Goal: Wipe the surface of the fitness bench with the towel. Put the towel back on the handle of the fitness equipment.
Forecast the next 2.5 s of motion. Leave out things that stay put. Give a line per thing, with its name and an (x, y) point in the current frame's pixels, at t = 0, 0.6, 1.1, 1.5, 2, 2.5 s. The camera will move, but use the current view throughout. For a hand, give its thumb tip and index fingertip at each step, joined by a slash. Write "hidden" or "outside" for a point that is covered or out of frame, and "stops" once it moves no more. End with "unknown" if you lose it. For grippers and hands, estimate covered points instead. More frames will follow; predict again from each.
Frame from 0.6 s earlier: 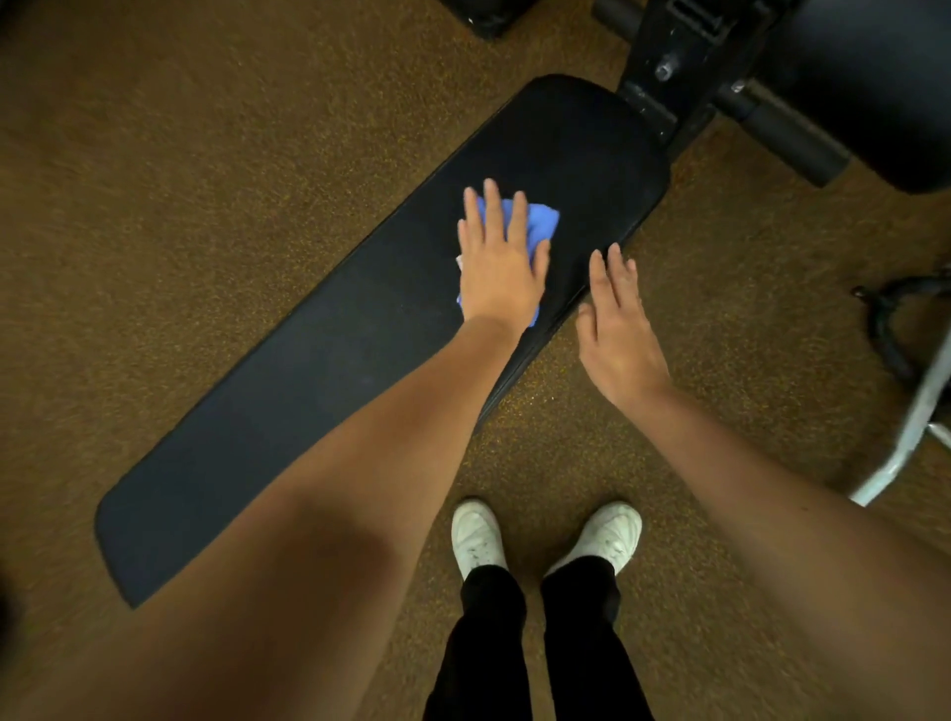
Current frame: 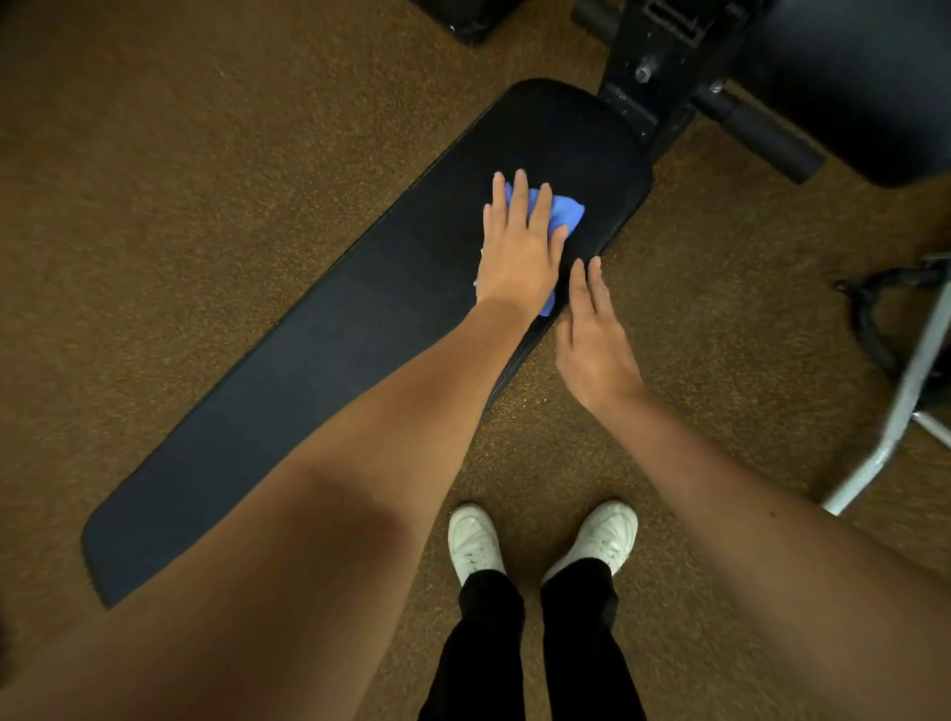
folded blue towel: (530, 248) (530, 255) (535, 284) (565, 271) (793, 106) outside
left hand: (553, 223)/(534, 184) (512, 244)/(464, 222) (507, 279)/(501, 277) (544, 260)/(559, 230) (755, 96)/(794, 39) outside
right hand: (564, 308)/(580, 255) (547, 262)/(602, 223) (568, 294)/(608, 244) (600, 297)/(596, 242) (838, 153)/(876, 63) outside

